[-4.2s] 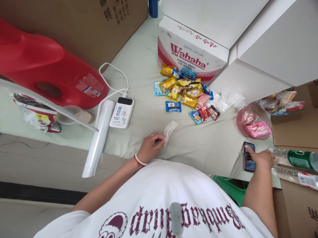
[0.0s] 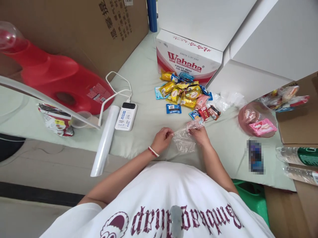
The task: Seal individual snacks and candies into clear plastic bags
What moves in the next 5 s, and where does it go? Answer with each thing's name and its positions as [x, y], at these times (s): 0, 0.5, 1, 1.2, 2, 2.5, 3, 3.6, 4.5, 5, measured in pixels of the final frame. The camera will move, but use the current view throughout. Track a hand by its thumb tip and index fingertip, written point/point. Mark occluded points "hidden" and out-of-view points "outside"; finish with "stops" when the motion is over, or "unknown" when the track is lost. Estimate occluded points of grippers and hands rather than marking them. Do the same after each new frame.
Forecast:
clear plastic wrap sheet: [184, 138] [181, 138] [179, 140] [180, 138] [176, 130] [176, 127] [183, 135] [179, 136] [182, 137] [187, 139]
left hand: [173, 133]/[172, 134] [172, 120]/[172, 125] [174, 124]/[172, 129] [173, 124]/[173, 128] [162, 116]/[161, 122] [172, 123]/[170, 130] [169, 132]/[168, 131] [161, 130]/[160, 125] [165, 151]/[170, 132] [178, 140]/[180, 126]
right hand: [188, 127]/[188, 126] [191, 129]/[189, 130] [188, 124]/[188, 123] [198, 122]/[199, 122] [201, 127]/[202, 128] [182, 131]/[185, 130] [203, 131]/[204, 131] [197, 138]/[198, 134] [197, 141]/[199, 140] [195, 141]/[198, 140]

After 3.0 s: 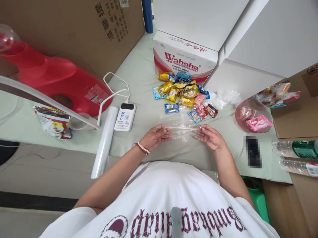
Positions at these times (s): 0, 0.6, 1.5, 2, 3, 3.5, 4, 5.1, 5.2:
clear plastic wrap sheet: [183, 132] [179, 133] [182, 134] [186, 136] [181, 136] [181, 138] [181, 138] [179, 133] [178, 130]
yellow snack packet: [186, 102] [186, 102] [186, 102] [186, 102] [186, 102] [184, 101] [179, 132] stops
left hand: [168, 130]/[168, 130] [161, 129]/[159, 125] [165, 150]/[169, 132] [177, 139]/[179, 125] [170, 138]/[168, 125] [171, 140]/[170, 127] [171, 139]/[168, 125] [160, 134]/[160, 137] [160, 128]/[158, 133]
right hand: [202, 129]/[203, 128] [196, 136]/[197, 132] [196, 139]/[198, 138] [195, 139]/[197, 138] [205, 124]/[206, 126] [187, 108]/[188, 97] [183, 137]/[181, 129] [199, 135]/[197, 137] [196, 129]/[196, 130]

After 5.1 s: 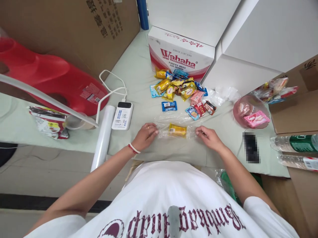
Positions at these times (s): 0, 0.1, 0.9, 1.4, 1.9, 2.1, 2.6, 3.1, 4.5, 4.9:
clear plastic wrap sheet: [176, 130] [176, 127] [184, 129] [181, 126] [181, 126] [181, 126] [181, 126] [182, 127] [179, 125] [179, 124]
light blue biscuit packet: [193, 114] [193, 114] [192, 113] [191, 113] [197, 112] [195, 96] [179, 130] [181, 128] [177, 131] [176, 131]
left hand: [158, 132]/[159, 135] [158, 126]/[156, 131] [174, 127]/[175, 120] [173, 135]/[176, 135] [174, 140]/[176, 140] [174, 143]/[177, 143] [173, 128]/[176, 129] [176, 127]/[178, 128] [165, 135]/[164, 129] [166, 129]/[170, 127]
right hand: [197, 132]/[195, 134] [194, 126]/[194, 128] [193, 111]/[188, 106] [194, 115]/[189, 111] [198, 111]/[197, 109] [198, 97]/[198, 95] [180, 128]/[183, 127] [191, 132]/[194, 134] [180, 130]/[178, 127] [180, 130]/[177, 126]

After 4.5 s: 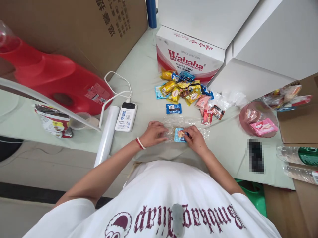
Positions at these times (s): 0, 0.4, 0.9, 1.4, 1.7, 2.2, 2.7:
left hand: [168, 138]/[168, 132] [170, 133]/[174, 131] [180, 138]/[186, 135] [175, 138]/[180, 139] [162, 119]/[164, 120] [180, 133]/[183, 133] [182, 134]/[177, 125]
right hand: [184, 134]/[182, 131] [183, 134]/[181, 130] [185, 122]/[187, 116] [182, 137]/[176, 134] [182, 142]/[176, 140] [184, 143]/[178, 143] [199, 134]/[203, 131]

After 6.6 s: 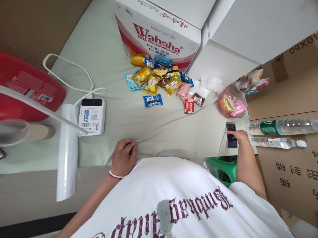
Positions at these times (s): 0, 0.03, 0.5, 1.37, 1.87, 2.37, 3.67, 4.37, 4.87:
left hand: [135, 147]/[138, 145] [135, 147]/[138, 145] [135, 147]/[139, 145] [136, 146]/[139, 145] [136, 147]/[139, 145] [136, 147]/[139, 145] [135, 147]/[139, 144] [134, 146]/[137, 143] [132, 145]/[133, 140]

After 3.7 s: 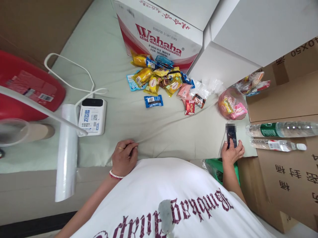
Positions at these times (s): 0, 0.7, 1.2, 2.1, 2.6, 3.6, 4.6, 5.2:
left hand: [135, 147]/[139, 145] [134, 147]/[137, 144] [132, 146]/[133, 141] [133, 145]/[137, 143] [133, 145]/[137, 143] [133, 145]/[137, 143] [133, 145]/[137, 143] [132, 145]/[133, 140]
right hand: [226, 142]/[230, 139] [225, 142]/[230, 139] [229, 144]/[238, 142] [230, 153]/[232, 149] [230, 152]/[232, 147] [229, 152]/[232, 147] [233, 152]/[235, 148] [228, 150]/[232, 148]

